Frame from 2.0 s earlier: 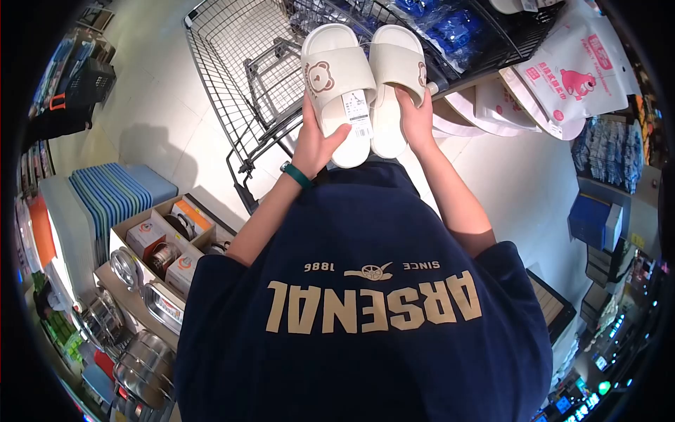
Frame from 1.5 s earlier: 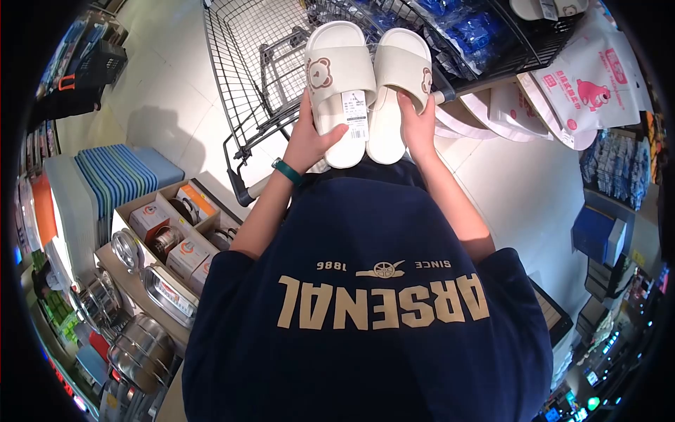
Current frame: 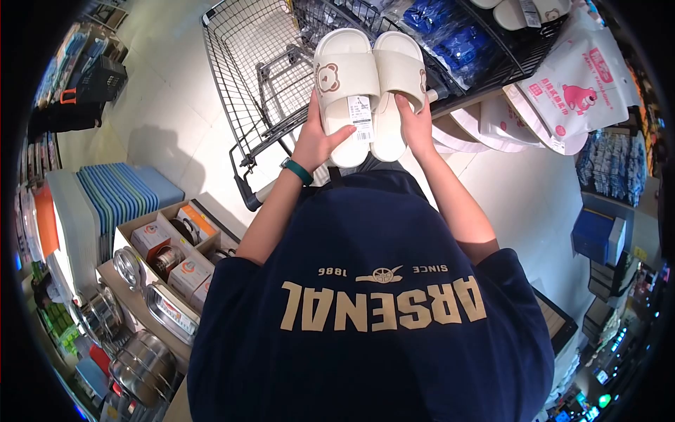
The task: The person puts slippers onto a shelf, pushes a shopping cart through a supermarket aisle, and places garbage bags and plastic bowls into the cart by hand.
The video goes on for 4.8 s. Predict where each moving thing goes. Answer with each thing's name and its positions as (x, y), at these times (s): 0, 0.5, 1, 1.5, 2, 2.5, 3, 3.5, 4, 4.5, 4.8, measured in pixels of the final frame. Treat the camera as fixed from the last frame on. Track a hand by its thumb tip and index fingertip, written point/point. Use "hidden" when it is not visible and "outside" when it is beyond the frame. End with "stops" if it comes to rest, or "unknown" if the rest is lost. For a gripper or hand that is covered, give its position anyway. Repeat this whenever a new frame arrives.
pair of cream bear slippers: (372, 95) (367, 87) (397, 57) outside outside stops
wire shopping cart: (264, 76) (264, 76) (264, 76) (264, 76) (264, 76) (264, 76) (264, 76) (264, 76) (264, 76) outside (188, 7)
left hand: (354, 129)/(323, 86) (340, 111)/(322, 83) (349, 73)/(350, 57) outside outside outside outside outside (298, 103)/(280, 93) (255, 121)/(255, 108) (224, 108)/(229, 99)
right hand: (399, 95)/(407, 87) (397, 90)/(410, 86) (428, 76)/(431, 68) (541, 17)/(548, 12) (519, 18)/(528, 20) (520, 23)/(534, 25) (519, 22)/(540, 29) (530, 21)/(561, 40) (365, 70)/(348, 47) (333, 74)/(328, 71) (300, 65)/(299, 61)

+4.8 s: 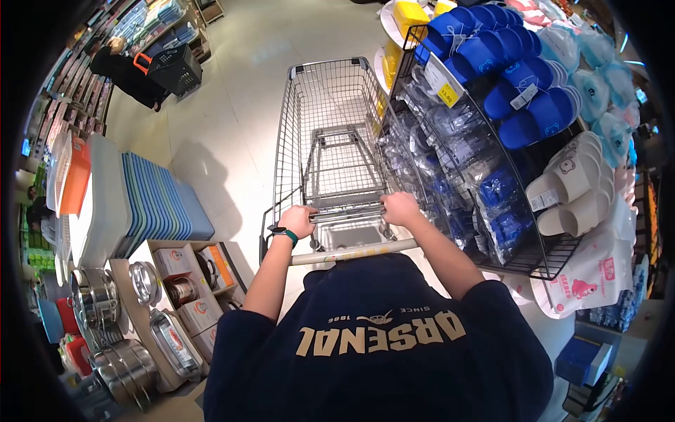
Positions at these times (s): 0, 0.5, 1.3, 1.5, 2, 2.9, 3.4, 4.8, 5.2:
wire shopping cart: (337, 153) (329, 128) (314, 90) (309, 84) (297, 69) (300, 43) (311, 31) (336, 7) (353, 3)
left hand: (309, 221)/(315, 212) (295, 191)/(298, 184) (315, 136)/(313, 130) (316, 124)/(312, 120) (303, 99)/(303, 94) (301, 74)/(301, 65) (302, 54)/(307, 49) (310, 26)/(313, 29) (324, 17)/(325, 20)
right hand: (387, 213)/(386, 206) (368, 185)/(369, 179) (312, 135)/(297, 115) (308, 128)/(290, 111) (320, 98)/(320, 88) (313, 67)/(314, 55) (328, 54)/(328, 48) (319, 28)/(327, 31) (326, 15)/(336, 23)

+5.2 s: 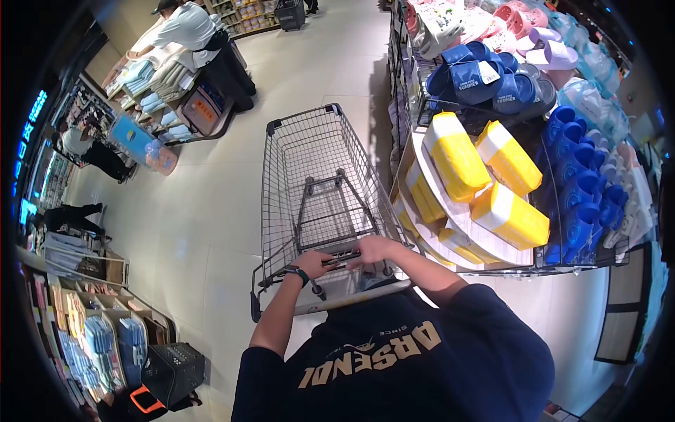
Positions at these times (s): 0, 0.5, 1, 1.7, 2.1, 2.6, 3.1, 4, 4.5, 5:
wire shopping cart: (325, 195) (323, 156) (315, 128) (312, 104) (315, 86) (327, 66) (330, 51) (334, 32) (341, 24) (345, 17)
left hand: (337, 265)/(333, 262) (318, 218)/(315, 216) (311, 182)/(306, 182) (301, 158)/(303, 153) (300, 133)/(307, 130) (308, 99)/(314, 99) (315, 76)/(317, 77) (325, 50)/(326, 53) (328, 40)/(327, 42) (330, 33)/(331, 35)
right hand: (351, 270)/(359, 257) (336, 218)/(341, 212) (324, 182)/(333, 181) (315, 152)/(330, 150) (316, 127)/(328, 130) (336, 99)/(335, 100) (339, 77)/(338, 77) (344, 55)/(348, 56) (346, 43)/(350, 45) (348, 33)/(350, 34)

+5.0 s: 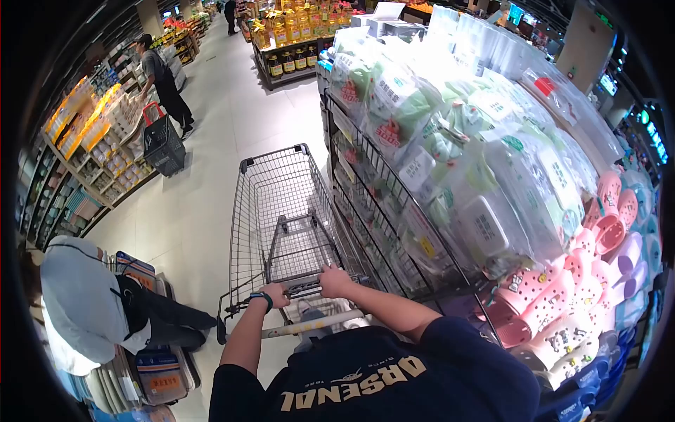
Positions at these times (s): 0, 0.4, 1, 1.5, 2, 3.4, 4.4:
wire shopping cart: (287, 230) (272, 195) (265, 162) (265, 134) (271, 114) (272, 90) (302, 80)
left hand: (287, 302)/(285, 294) (276, 267)/(273, 261) (262, 224)/(260, 223) (253, 187)/(253, 187) (253, 158)/(252, 160) (253, 115)/(253, 117) (270, 94)/(271, 95)
right hand: (325, 291)/(323, 281) (308, 262)/(299, 252) (283, 216)/(288, 214) (277, 178)/(281, 179) (274, 152)/(278, 154) (271, 118)/(274, 118) (283, 98)/(285, 98)

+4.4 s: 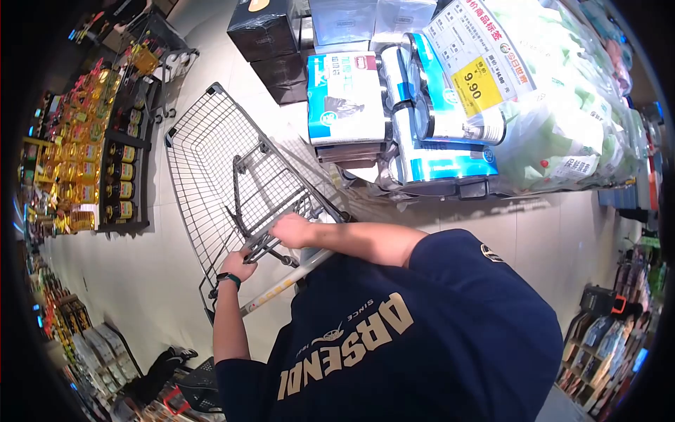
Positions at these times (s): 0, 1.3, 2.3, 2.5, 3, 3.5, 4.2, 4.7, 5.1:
wire shopping cart: (241, 185) (251, 160) stops
blue and white garbage bag pack: (346, 97) (346, 97) (317, 122) (313, 123) (312, 185) (284, 212) (286, 213) (293, 221) (286, 241)
left hand: (252, 261)/(250, 256) (238, 217)/(237, 212) (314, 170)/(320, 122) (318, 177)/(320, 124) (269, 174)/(286, 158) (282, 213)/(283, 188) (265, 197)/(276, 183) (273, 203)/(280, 190) (292, 259)/(300, 232)
right hand: (284, 241)/(280, 234) (285, 196)/(292, 184) (348, 143)/(350, 144) (341, 133)/(341, 141) (344, 218)/(352, 204) (309, 230)/(327, 218) (306, 228)/(326, 213) (306, 235)/(339, 222) (291, 253)/(342, 238)

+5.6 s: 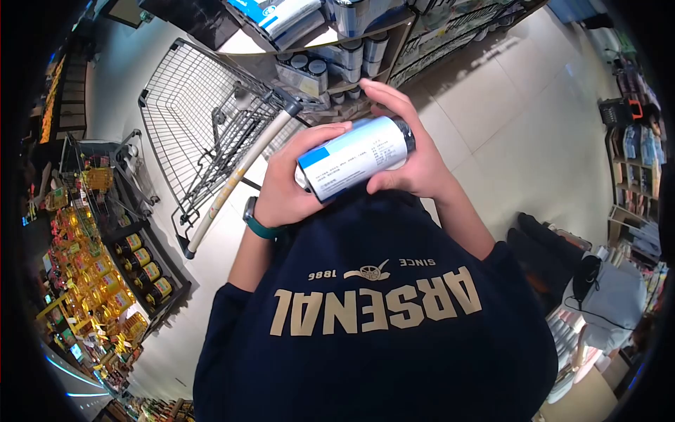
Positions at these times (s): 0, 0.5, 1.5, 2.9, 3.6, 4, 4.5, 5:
blue and white garbage bag pack: (354, 158) (368, 179) (371, 181) (375, 146) (368, 142) (365, 145) (353, 150) (367, 150)
left hand: (342, 185)/(345, 132) (361, 221)/(344, 145) (367, 224)/(347, 152) (341, 186)/(326, 118) (331, 174)/(317, 115) (325, 154)/(338, 135) (319, 132)/(344, 131) (327, 147)/(351, 155)
right hand: (361, 178)/(374, 89) (376, 216)/(380, 142) (381, 214)/(384, 147) (431, 121)/(426, 100) (430, 122)/(425, 90) (409, 137)/(407, 94) (375, 165)/(364, 93) (382, 168)/(377, 115)

